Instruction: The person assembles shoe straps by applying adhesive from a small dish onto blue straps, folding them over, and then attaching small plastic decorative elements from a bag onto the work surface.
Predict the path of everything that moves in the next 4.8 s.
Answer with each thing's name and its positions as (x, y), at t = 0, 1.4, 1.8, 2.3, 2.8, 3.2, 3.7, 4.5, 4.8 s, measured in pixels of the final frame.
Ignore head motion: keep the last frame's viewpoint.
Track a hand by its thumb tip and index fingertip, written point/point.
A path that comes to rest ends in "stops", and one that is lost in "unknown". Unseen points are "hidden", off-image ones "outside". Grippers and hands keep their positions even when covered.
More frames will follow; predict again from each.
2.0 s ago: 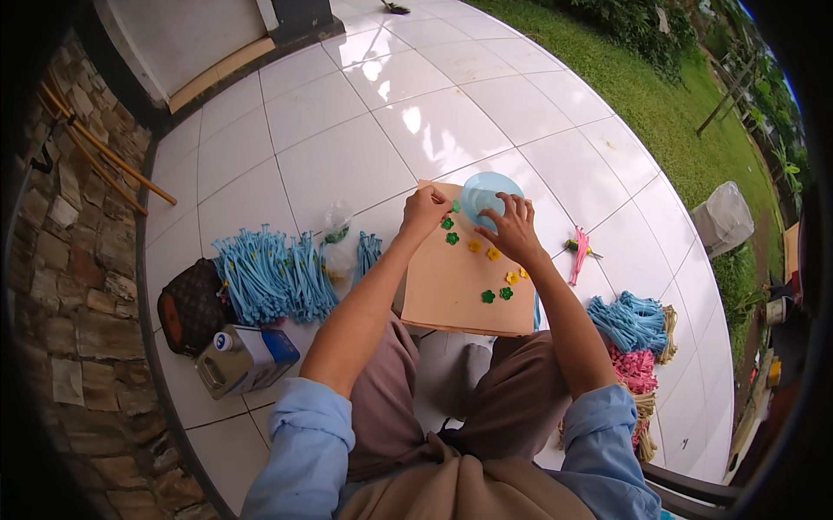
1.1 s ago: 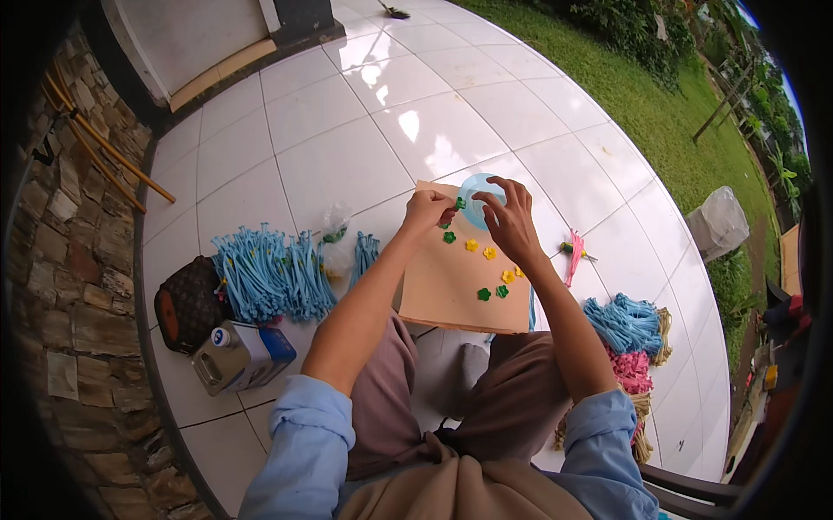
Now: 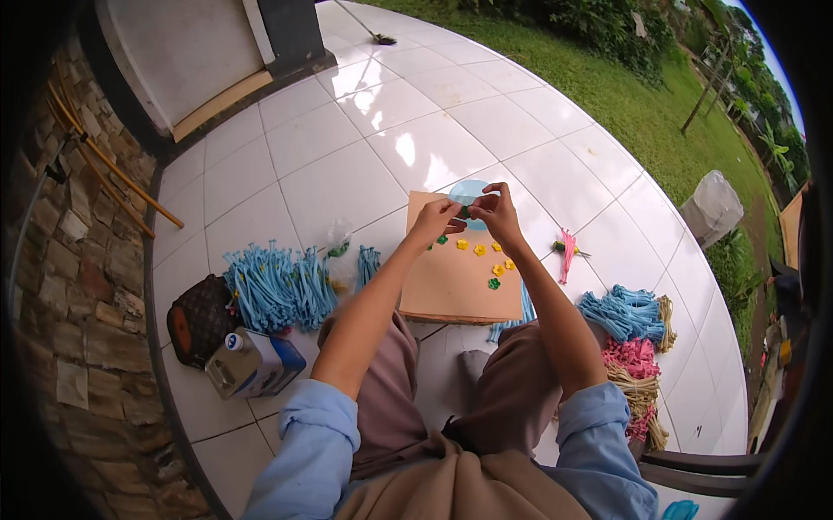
green plastic flower: (463, 212) (445, 208) (444, 206) (455, 239) (452, 261) stops
green plastic flower: (493, 283) (493, 283) (493, 283) (493, 283) (493, 282) (482, 228) (443, 206) (451, 207) (454, 204)
left hand: (460, 205)/(463, 214) (444, 211)/(441, 207) (445, 208)/(446, 207) (452, 236)/(452, 232) (450, 251)/(451, 247) (475, 233)/(471, 230) (438, 210)/(433, 209) (447, 210)/(443, 210) (451, 207)/(449, 209)
right hand: (468, 211)/(482, 194) (469, 226)/(469, 207) (465, 222)/(454, 209) (485, 226)/(483, 213) (494, 280)/(488, 272) (482, 232)/(494, 208) (473, 245)/(474, 218) (475, 216)/(466, 203) (473, 219)/(461, 207)

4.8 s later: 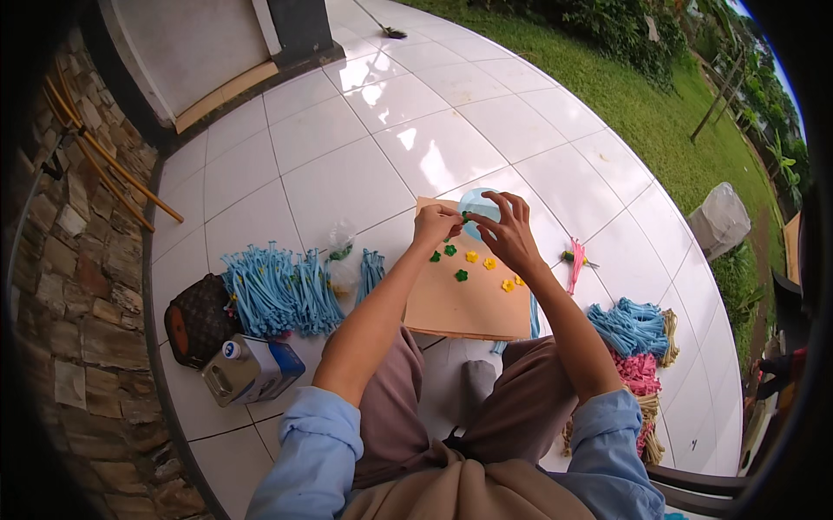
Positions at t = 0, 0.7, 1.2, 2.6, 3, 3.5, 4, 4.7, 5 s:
green plastic flower: (466, 216) (468, 219) (455, 260) stops
yellow plastic flower: (506, 285) (506, 285) (505, 287) (464, 220) (468, 222) (470, 219) (467, 217) (479, 220) (479, 273)
left hand: (461, 216)/(458, 217) (464, 217)/(461, 217) (449, 255)/(450, 251) (461, 219)/(454, 222) (465, 220)/(458, 224) (465, 217)/(465, 222) (465, 215)/(465, 221) (472, 220)/(471, 224) (474, 268)/(470, 265)
right hand: (484, 230)/(473, 218) (485, 229)/(478, 220) (507, 280)/(502, 270) (478, 247)/(481, 228) (481, 243)/(482, 228) (486, 231)/(478, 219) (486, 231)/(477, 221) (515, 227)/(508, 217) (521, 271)/(518, 264)

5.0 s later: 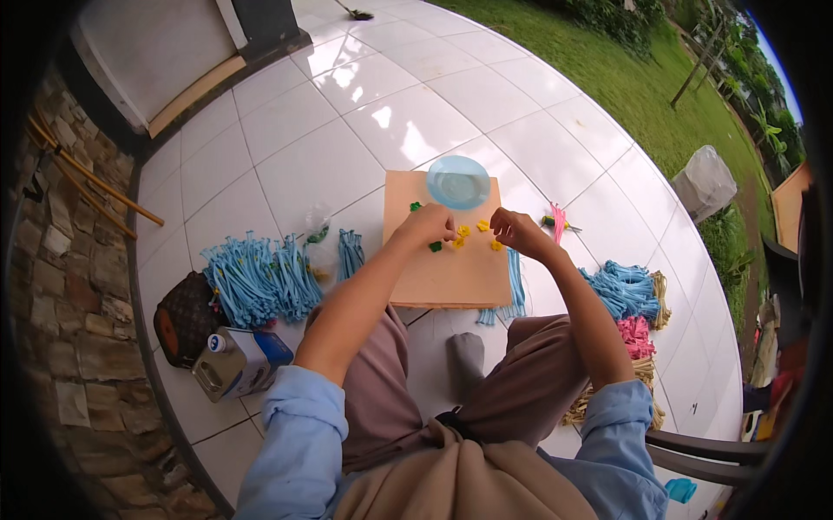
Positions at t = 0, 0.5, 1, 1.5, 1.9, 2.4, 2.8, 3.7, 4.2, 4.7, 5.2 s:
yellow plastic flower: (496, 244) (488, 229) (438, 181) (425, 185) (431, 188) (438, 188) stops
left hand: (452, 237)/(448, 235) (455, 221)/(451, 217) (439, 180)/(440, 176) (423, 186)/(424, 182) (429, 190)/(430, 185) (434, 190)/(434, 183) (443, 191)/(445, 181) (441, 187)/(442, 179) (433, 191)/(434, 182) (435, 193)/(437, 184) (440, 193)/(442, 183)
right hand: (501, 237)/(497, 230) (492, 232)/(497, 217) (466, 202)/(469, 182) (452, 215)/(453, 196) (450, 214)/(453, 198) (464, 195)/(459, 186) (463, 198)/(454, 187) (469, 187)/(459, 178) (462, 217)/(462, 200) (462, 207)/(459, 192) (455, 199)/(451, 190)

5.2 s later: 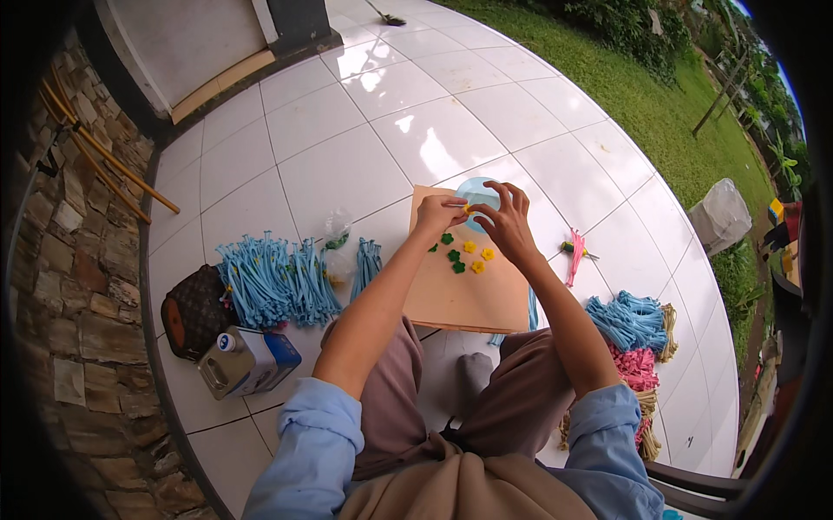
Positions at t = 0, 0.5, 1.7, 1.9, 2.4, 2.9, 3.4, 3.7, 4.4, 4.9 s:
yellow plastic flower: (467, 208) (473, 203) (499, 271) (495, 267) (479, 277) (479, 277) (489, 274) (497, 278) stops
left hand: (462, 212)/(465, 203) (467, 203)/(470, 195) (493, 264)/(498, 261) (491, 253)/(495, 250) (457, 239)/(459, 236) (459, 262)/(462, 254) (469, 261)/(475, 250) (470, 252)/(472, 244) (327, 214)/(328, 223) (370, 293)/(369, 287)
right hand: (478, 221)/(475, 211) (482, 209)/(480, 201) (522, 262)/(520, 255) (522, 267)/(519, 260) (495, 236)/(496, 231) (486, 267)/(486, 251) (485, 266)/(493, 246) (502, 262)/(508, 242) (368, 200)/(370, 213) (390, 283)/(399, 273)

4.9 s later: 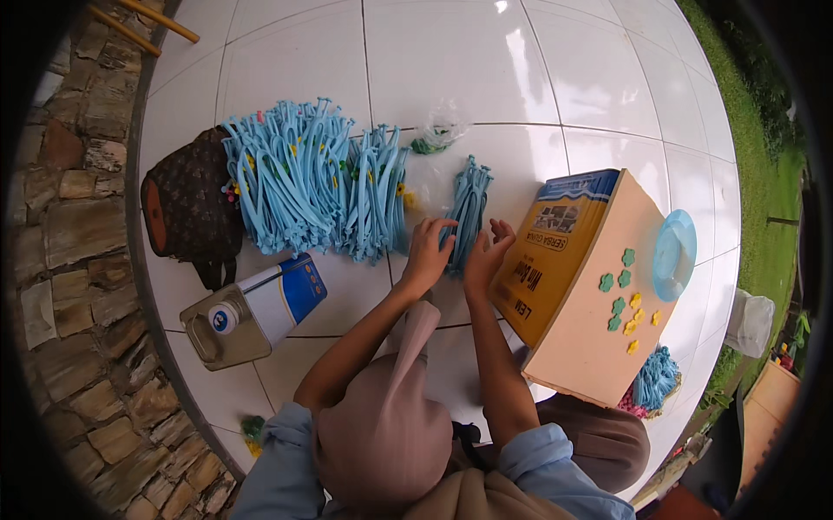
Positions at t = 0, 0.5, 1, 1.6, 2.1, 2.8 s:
light blue sandal strap: hidden hidden (458, 213) (516, 214) (696, 462) (636, 496)
left hand: (454, 236)/(454, 225) (459, 224)/(447, 198) (461, 228)/(448, 200) (474, 221)/(510, 143) (696, 476)/(663, 422) (640, 464)/(631, 448)
right hand: (483, 232)/(500, 222) (471, 228)/(489, 217) (477, 219)/(501, 217) (575, 264)/(626, 254) unknown

